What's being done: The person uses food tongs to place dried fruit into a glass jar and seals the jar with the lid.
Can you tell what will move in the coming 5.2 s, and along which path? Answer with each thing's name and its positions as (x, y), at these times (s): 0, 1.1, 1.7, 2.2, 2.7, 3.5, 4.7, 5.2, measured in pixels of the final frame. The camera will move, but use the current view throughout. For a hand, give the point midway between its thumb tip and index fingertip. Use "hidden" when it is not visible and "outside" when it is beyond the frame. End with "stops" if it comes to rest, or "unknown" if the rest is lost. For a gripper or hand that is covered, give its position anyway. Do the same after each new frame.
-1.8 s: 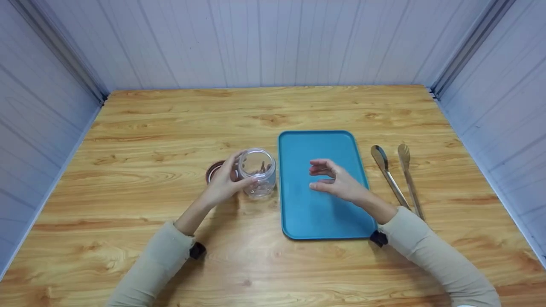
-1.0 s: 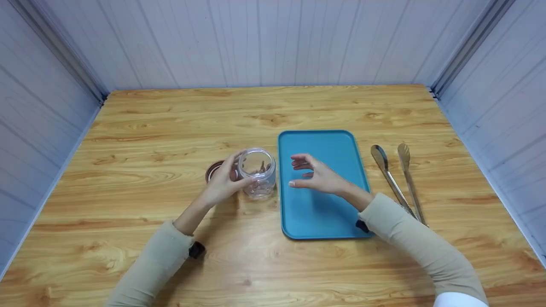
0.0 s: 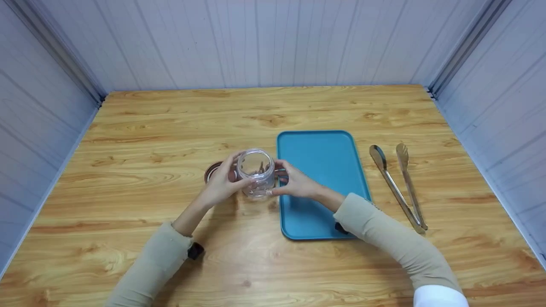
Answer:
clear glass jar: (257, 175) (257, 174) (256, 175) (256, 174) (257, 174) (257, 174) (265, 169) (275, 165)
left hand: (247, 164) (247, 163) (231, 161) (215, 163) (216, 172) (218, 175) (215, 173) (218, 168)
right hand: (267, 174) (262, 172) (261, 172) (261, 172) (260, 172) (258, 171) (266, 165) (275, 161)

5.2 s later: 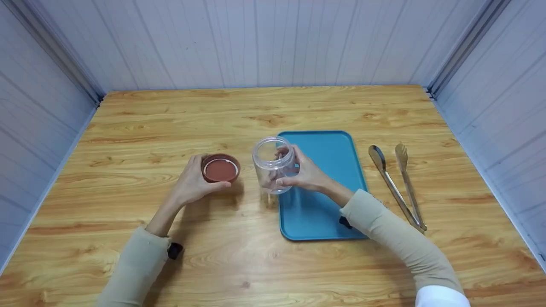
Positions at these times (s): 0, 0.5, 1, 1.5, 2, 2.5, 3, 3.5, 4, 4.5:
clear glass jar: (275, 165) (285, 168) (292, 176) (297, 177) (296, 178) (293, 181) stops
reddish-brown jar lid: (221, 170) (225, 170) (225, 170) (227, 172) (240, 177) (252, 178) (264, 180) (269, 182) stops
left hand: (217, 168) (223, 168) (220, 165) (226, 167) (242, 173) (254, 173) (267, 175) (273, 177) stops
right hand: (275, 162) (284, 165) (293, 172) (299, 176) (297, 178) (293, 181) (291, 183) stops

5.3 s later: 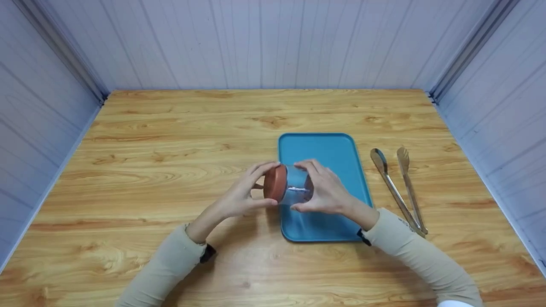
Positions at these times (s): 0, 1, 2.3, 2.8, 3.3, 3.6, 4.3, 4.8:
left hand: (275, 180) (268, 175) (268, 177) (266, 172) (268, 177) (268, 178) (267, 177) (264, 175)

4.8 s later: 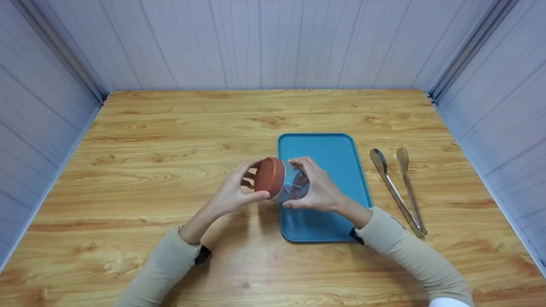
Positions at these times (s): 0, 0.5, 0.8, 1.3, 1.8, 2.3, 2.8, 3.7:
clear glass jar: (291, 182) (289, 181) (288, 182) (282, 190) (272, 199) (265, 199) (260, 199) (255, 198)
reddish-brown jar lid: (269, 177) (271, 172) (270, 171) (269, 171) (265, 175) (260, 173) (257, 171) (253, 173)
left hand: (264, 175) (261, 176) (260, 174) (256, 174) (255, 176) (250, 173) (246, 172) (242, 172)
right hand: (283, 181) (283, 175) (281, 174) (278, 170) (272, 173) (267, 171) (263, 170) (259, 172)

